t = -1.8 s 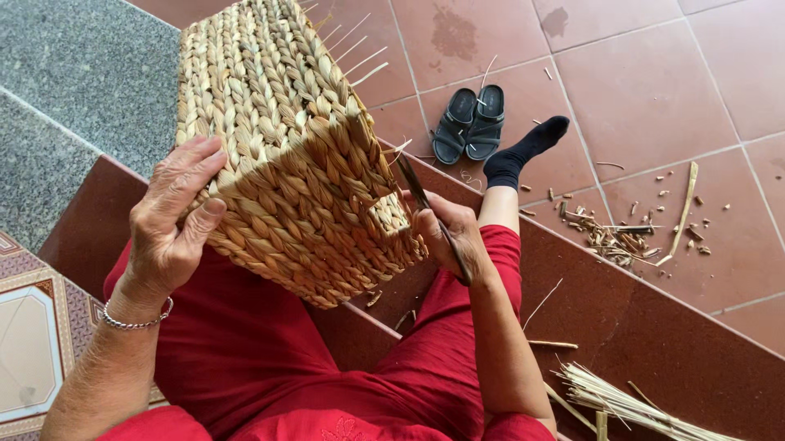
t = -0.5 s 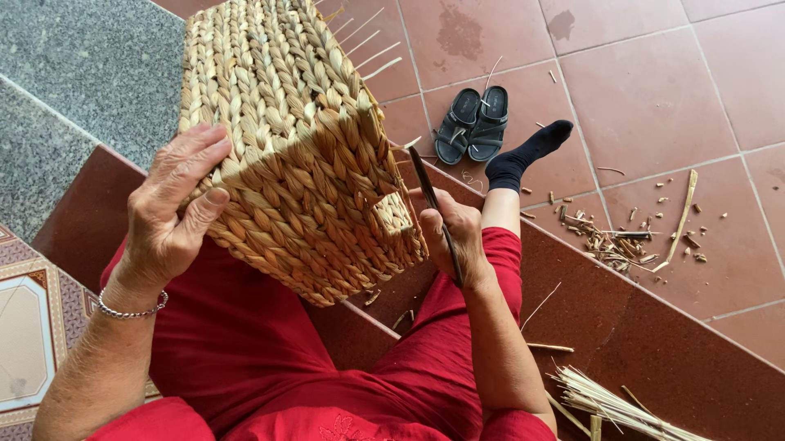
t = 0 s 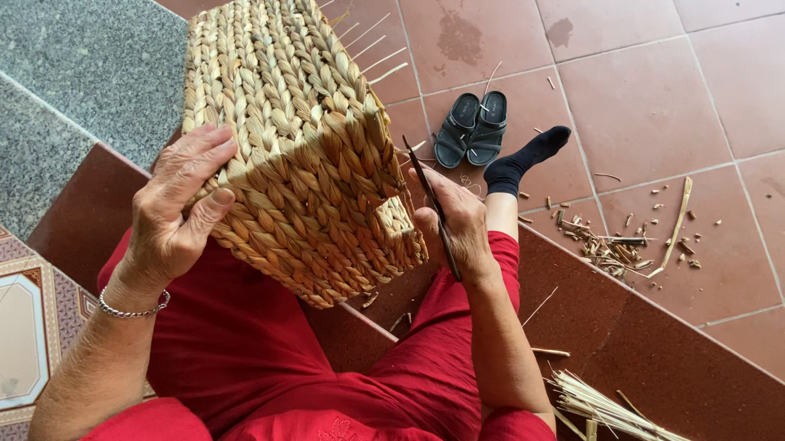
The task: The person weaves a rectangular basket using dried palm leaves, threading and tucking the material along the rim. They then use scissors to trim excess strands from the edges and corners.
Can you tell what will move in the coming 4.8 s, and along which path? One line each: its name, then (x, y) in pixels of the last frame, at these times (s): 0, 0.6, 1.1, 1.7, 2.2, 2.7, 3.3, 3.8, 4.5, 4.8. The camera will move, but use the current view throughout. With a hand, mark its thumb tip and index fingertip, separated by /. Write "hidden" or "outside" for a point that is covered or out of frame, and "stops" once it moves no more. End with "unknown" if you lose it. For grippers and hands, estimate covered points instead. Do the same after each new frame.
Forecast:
woven rectangular basket: (299, 156) (308, 155) (335, 158) (345, 195) (367, 182) (355, 190) (350, 198) (349, 195) (347, 194) (347, 189)
dark metal scissors: (432, 206) (436, 205) (457, 200) (494, 280) (509, 264) (505, 312) (496, 296) (500, 288) (494, 276) (492, 263)
left hand: (235, 192)/(234, 151) (230, 164)/(235, 131) (353, 161)/(333, 105) (382, 256)/(383, 218) (417, 262)/(428, 241) (397, 306)/(414, 282) (391, 310)/(413, 286) stops
right hand: (419, 209)/(420, 169) (420, 209)/(432, 184) (432, 200)/(440, 189) (476, 264)/(482, 252) (492, 255)/(501, 239) (504, 301)/(489, 279) (482, 287)/(481, 279) (488, 288)/(487, 272) (476, 267)/(485, 270) (481, 255)/(476, 249)

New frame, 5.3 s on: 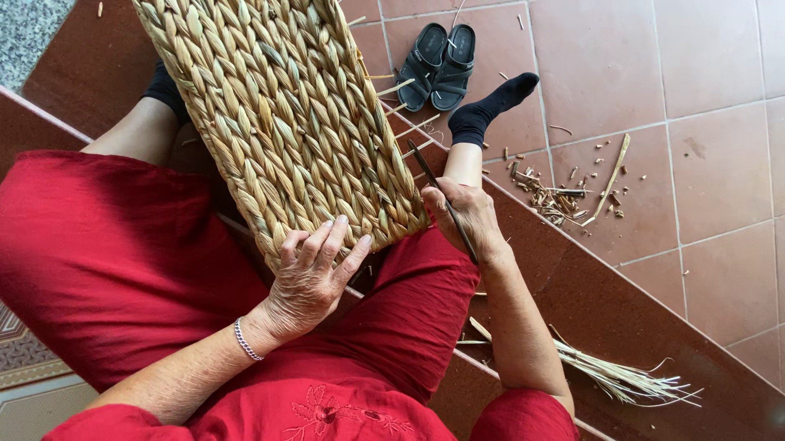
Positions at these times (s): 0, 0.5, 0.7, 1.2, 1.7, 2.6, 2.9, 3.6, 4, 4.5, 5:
woven rectangular basket: (282, 116) (283, 112) (283, 111) (284, 109) (286, 109) (285, 103) (285, 102) (286, 97) (285, 95) stops
dark metal scissors: (443, 200) (442, 188) (439, 185) (439, 171) (433, 162) (427, 142) (428, 140) (432, 137) (425, 125) (421, 120) (422, 110)
left hand: (341, 267)/(366, 234) (355, 274)/(368, 234) (356, 275)/(367, 233) (352, 270)/(368, 233) (353, 268)/(369, 231) (351, 262)/(370, 229) stops
right hand: (430, 187)/(433, 196) (425, 175)/(428, 178) (423, 173)/(428, 180) (427, 165)/(427, 165) (415, 149)/(425, 155) (404, 127)/(423, 143) (404, 129)/(424, 140) (412, 126)/(419, 133) (402, 112)/(415, 125) (399, 104)/(414, 121) (405, 96)/(405, 110)

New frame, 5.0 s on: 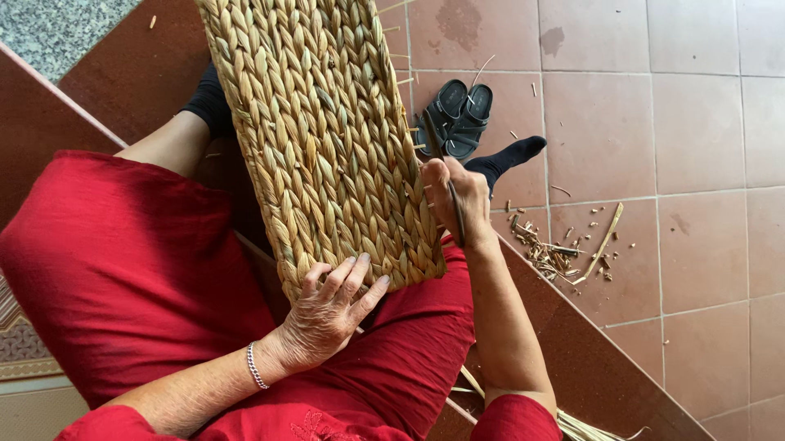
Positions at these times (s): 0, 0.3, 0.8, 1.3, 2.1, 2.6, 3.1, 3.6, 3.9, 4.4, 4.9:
woven rectangular basket: (323, 141) (321, 130) (321, 126) (319, 124) (323, 119) (326, 116) stops
dark metal scissors: (445, 174) (443, 145) (432, 135) (432, 129) (427, 108) (429, 98) (422, 86) (423, 70) (422, 59) (429, 49) (420, 44)
left hand: (359, 305)/(384, 276) (351, 310)/(374, 277) (339, 307)/(369, 277) (343, 306)/(370, 275) (348, 305)/(371, 274) (348, 302)/(372, 272) stops
right hand: (434, 163)/(428, 170) (431, 127)/(426, 132) (421, 115)/(425, 138) (423, 112)/(424, 134) (415, 85)/(424, 114) (413, 76)/(424, 94) (410, 58)/(420, 90) (409, 43)/(417, 70) (405, 33)/(417, 68) (414, 20)/(415, 51) (403, 11)/(414, 56)

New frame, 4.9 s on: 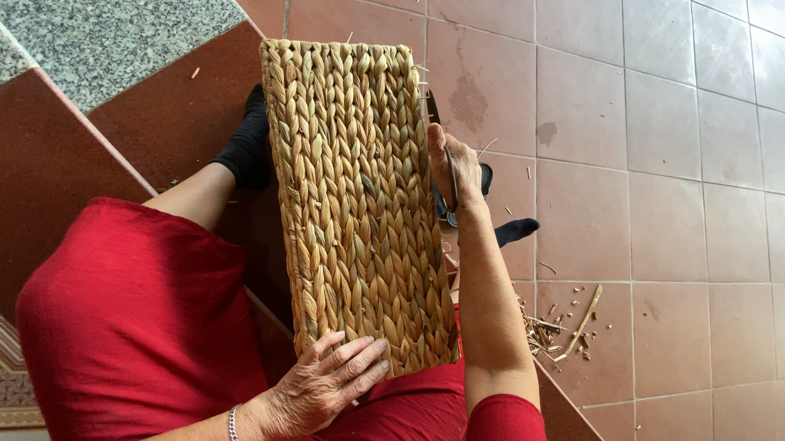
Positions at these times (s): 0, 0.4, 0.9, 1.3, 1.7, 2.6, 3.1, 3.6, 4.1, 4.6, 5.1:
woven rectangular basket: (358, 202) (358, 204) (363, 205) (362, 205) (362, 204) (354, 220) (329, 233) (329, 232) (371, 218) (367, 242) (370, 259)
dark metal scissors: (444, 149) (448, 146) (446, 126) (445, 117) (444, 115) (480, 265) (433, 377) (475, 384) (490, 352) (477, 375) (485, 382)
right hand: (436, 126)/(434, 154) (447, 123)/(433, 143) (439, 101)/(430, 124) (435, 91)/(429, 112) (434, 89)/(431, 108) (477, 248)/(461, 253) (446, 358)/(420, 342) (485, 376)/(464, 347) (496, 334)/(482, 315) (476, 360)/(473, 343) (483, 366)/(481, 352)

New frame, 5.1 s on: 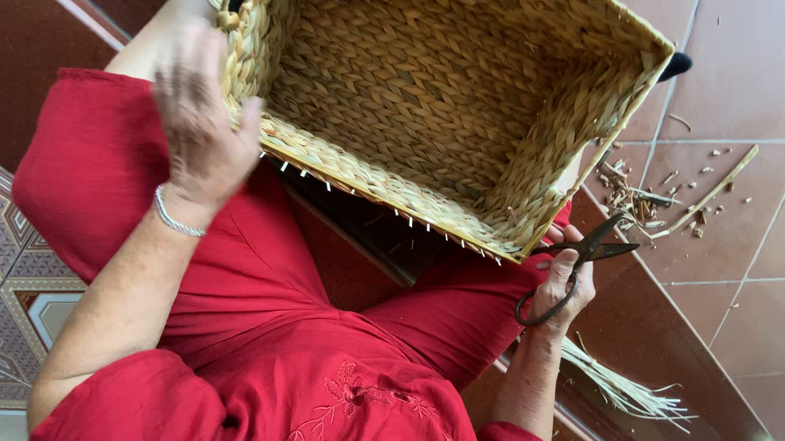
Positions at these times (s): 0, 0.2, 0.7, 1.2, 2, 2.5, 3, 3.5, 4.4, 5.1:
woven rectangular basket: (429, 110) (423, 112) (416, 113) (413, 112) (390, 116) (381, 113) (393, 106) (388, 114) (413, 113) (417, 109)
dark metal scissors: (570, 267) (593, 272) (474, 258) (459, 248) (590, 285) (553, 261) (552, 250) (536, 251) (435, 216) (417, 209)
left hand: (251, 106)/(227, 60) (353, 169)/(351, 169) (401, 209)/(401, 204) (414, 200)/(412, 197) (456, 202)/(454, 200) (502, 217)/(499, 214) (504, 200)/(505, 201) (432, 146)/(412, 150) (381, 179)/(378, 178) (379, 171)/(372, 171)
right hand: (572, 251)/(572, 231) (581, 251)/(597, 235) (464, 273)/(474, 225) (447, 265)/(455, 223) (568, 301)/(601, 253) (544, 280)/(552, 232) (545, 252)/(551, 247) (516, 276)/(542, 222) (423, 238)/(434, 191) (406, 226)/(412, 188)

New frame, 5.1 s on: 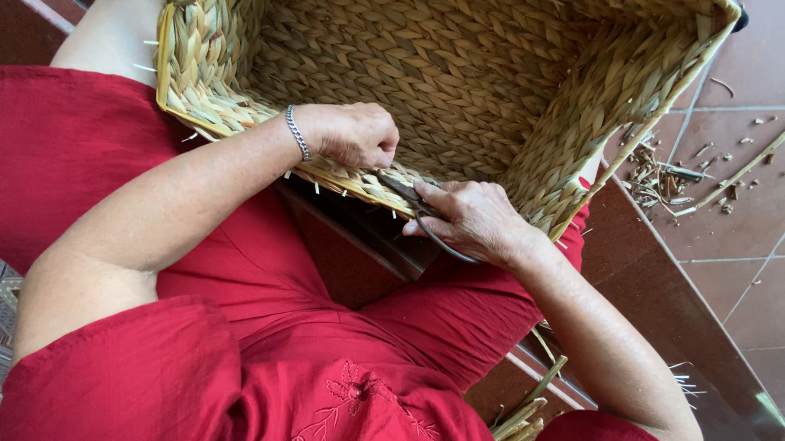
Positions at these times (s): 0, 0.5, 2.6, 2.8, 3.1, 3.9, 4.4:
woven rectangular basket: (423, 92) (430, 88) hidden hidden hidden (398, 89) (393, 89)
dark metal scissors: (423, 212) (452, 205) (623, 261) (609, 270) (598, 260) stops
left hand: (381, 164)/(374, 164) (367, 177)/(370, 171) unknown
right hand: (411, 232)/(417, 186) (440, 231)/(446, 175) (683, 268)/(633, 238) (658, 270)/(617, 238) (645, 262)/(609, 222) (640, 266)/(612, 224) (638, 264)/(613, 223)

